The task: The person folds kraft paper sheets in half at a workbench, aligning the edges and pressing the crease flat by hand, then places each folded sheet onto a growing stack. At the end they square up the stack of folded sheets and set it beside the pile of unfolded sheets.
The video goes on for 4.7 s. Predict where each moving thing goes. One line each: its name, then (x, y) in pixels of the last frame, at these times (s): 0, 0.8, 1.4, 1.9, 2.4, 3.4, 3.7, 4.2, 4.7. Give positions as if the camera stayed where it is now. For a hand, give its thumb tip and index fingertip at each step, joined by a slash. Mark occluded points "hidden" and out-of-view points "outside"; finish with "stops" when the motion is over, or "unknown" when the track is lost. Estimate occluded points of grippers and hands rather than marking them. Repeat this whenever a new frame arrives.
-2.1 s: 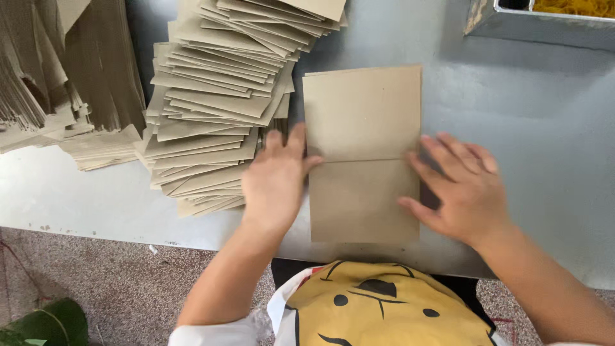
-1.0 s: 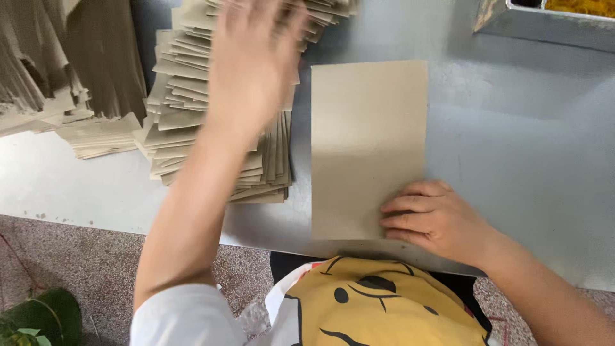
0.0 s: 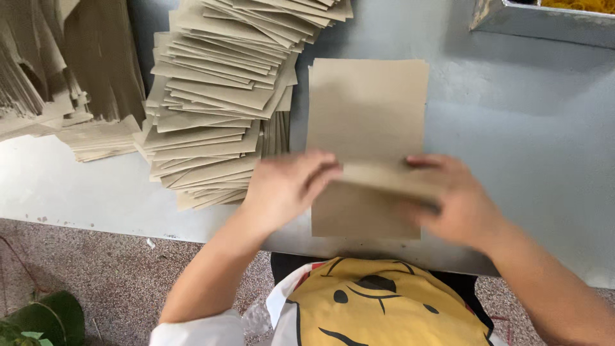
kraft paper sheet: (369, 149) (371, 104) (367, 106) (397, 77) hidden hidden hidden hidden hidden
kraft paper sheet: (365, 217) (365, 217) (365, 217) (365, 217) (365, 217) (366, 144) (366, 142) (365, 108) (367, 105)
left hand: (336, 177)/(332, 162) (343, 131)/(334, 96) (321, 157)/(320, 129) (321, 100)/(347, 70) (269, 30)/(282, 3) (334, 229)/(336, 219) (322, 186)/(316, 176) (320, 119)/(319, 108) (338, 146)/(326, 116)
right hand: (404, 211)/(403, 176) (397, 123)/(397, 99) (417, 185)/(429, 151) (385, 240)/(379, 218) (381, 242)/(382, 230) (395, 227)/(396, 217) (416, 227)/(410, 192) (413, 120)/(446, 76) (360, 170)/(351, 155)

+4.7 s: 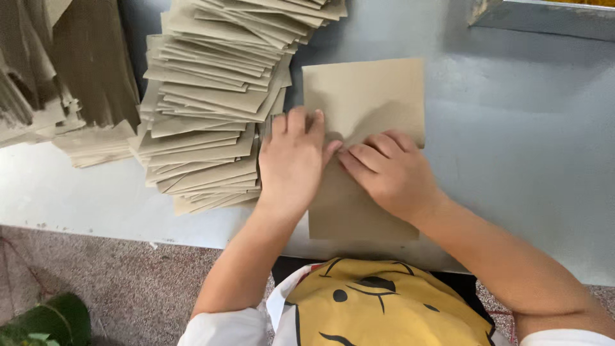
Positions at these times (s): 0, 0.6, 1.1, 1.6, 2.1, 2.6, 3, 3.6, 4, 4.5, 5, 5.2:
kraft paper sheet: (356, 207) (356, 207) (356, 207) (356, 207) (363, 149) (362, 148) (361, 104) (362, 106) (361, 100) (379, 77) hidden hidden
left hand: (336, 146)/(323, 116) (320, 156)/(331, 137) (250, 16)/outside unknown
right hand: (358, 170)/(349, 155) (381, 158)/(367, 148) (387, 240)/(387, 215) (385, 238)/(379, 222) (386, 247)/(380, 221) (397, 252)/(378, 208) (404, 111)/(432, 59) (402, 116)/(415, 72) (355, 158)/(344, 145) (443, 182)/(443, 177) (387, 243)/(380, 214) (388, 240)/(381, 215)

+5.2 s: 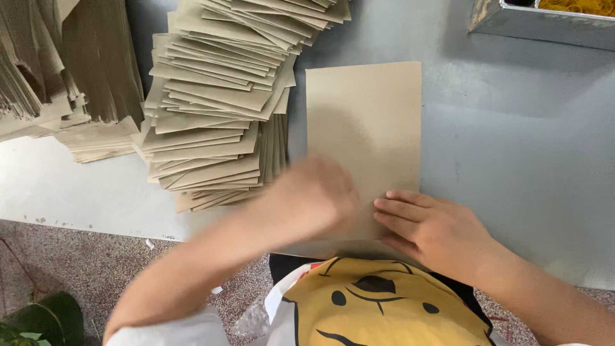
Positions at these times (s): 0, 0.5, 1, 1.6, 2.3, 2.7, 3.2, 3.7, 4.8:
kraft paper sheet: (364, 150) (364, 151) (364, 150) (363, 149) (365, 108) (364, 108) (376, 112) (381, 118) hidden
left hand: (342, 206)/(340, 192) (346, 242)/(346, 220) (339, 231)/(342, 222) (331, 194)/(325, 168) (323, 128)/(318, 114) (329, 151)/(319, 120) (328, 150)/(317, 121) (313, 159)/(327, 132) (248, 17)/outside
right hand: (387, 241)/(380, 216) (386, 238)/(380, 216) (401, 246)/(390, 235) (407, 195)/(415, 179) (409, 99)/(427, 70) (392, 126)/(392, 110) (343, 190)/(342, 154) (416, 227)/(416, 205) (398, 249)/(386, 222)

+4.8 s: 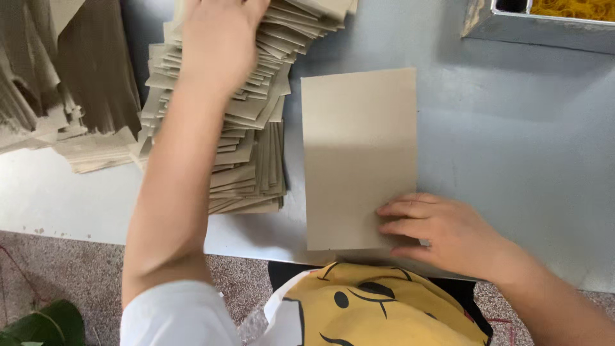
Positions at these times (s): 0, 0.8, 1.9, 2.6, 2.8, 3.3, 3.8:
kraft paper sheet: (360, 160) (360, 155) (359, 131) (362, 116) (364, 112) (382, 114) (373, 162)
left hand: (243, 26)/outside (336, 249)/(333, 231) (325, 169)/(326, 149) (347, 162)/(358, 132) (348, 151)/(361, 124) (345, 161)/(341, 134) (335, 162)/(343, 147)
right hand: (397, 254)/(385, 227) (399, 246)/(388, 228) (378, 133)/(387, 115) (376, 79)/(378, 78) (381, 81)/(379, 78) (407, 130)/(400, 103) (408, 166)/(396, 148)

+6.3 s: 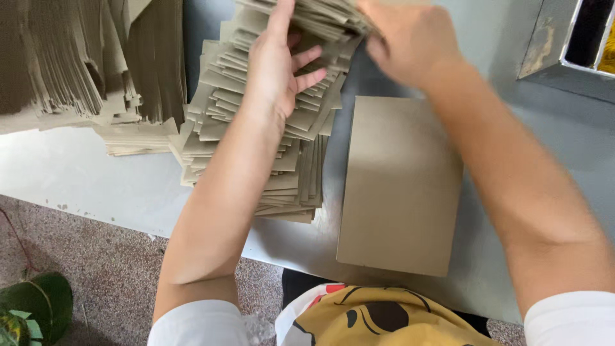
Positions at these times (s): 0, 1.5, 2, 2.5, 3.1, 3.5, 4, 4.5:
bundle of folded kraft sheets: (317, 19) (437, 239) (431, 257) (431, 234) (438, 229) (427, 236) (451, 223) (510, 248)
left hand: outside/(300, 13) (391, 266)/(300, 186) (387, 271)/(343, 188) (399, 269)/(326, 160) (401, 244)/(374, 175) (409, 236)/(386, 176) (402, 230)/(391, 193) (438, 273)/(422, 234)

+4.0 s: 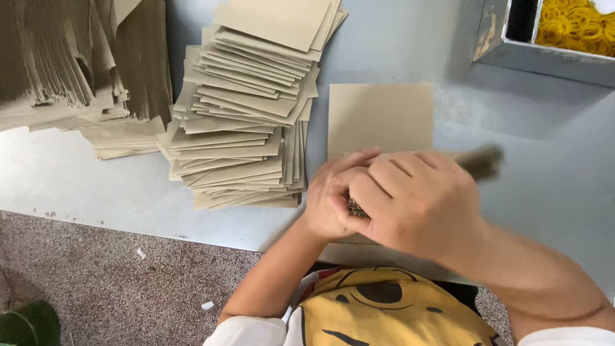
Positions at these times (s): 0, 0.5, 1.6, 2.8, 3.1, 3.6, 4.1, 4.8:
bundle of folded kraft sheets: (418, 178) (472, 199) (403, 193) (386, 183) (391, 199) stops
bundle of folded kraft sheets: (271, 36) (271, 36) (271, 36) (271, 36) (271, 36) (275, 32) (291, 58) (452, 152)
left hand: (384, 208)/(370, 173) (420, 245)/(402, 209) (360, 229)/(339, 147) (363, 191)/(322, 134) (371, 195)/(325, 136) (298, 175)/(272, 132) (234, 71)/(264, 60) (378, 221)/(379, 149)
right hand: (344, 203)/(376, 194) (452, 225)/(471, 226) (446, 237)/(463, 135) (422, 170)/(452, 124) (327, 111)/(332, 58) (300, 84)/(275, 41) (330, 111)/(304, 79) (427, 181)/(567, 107)

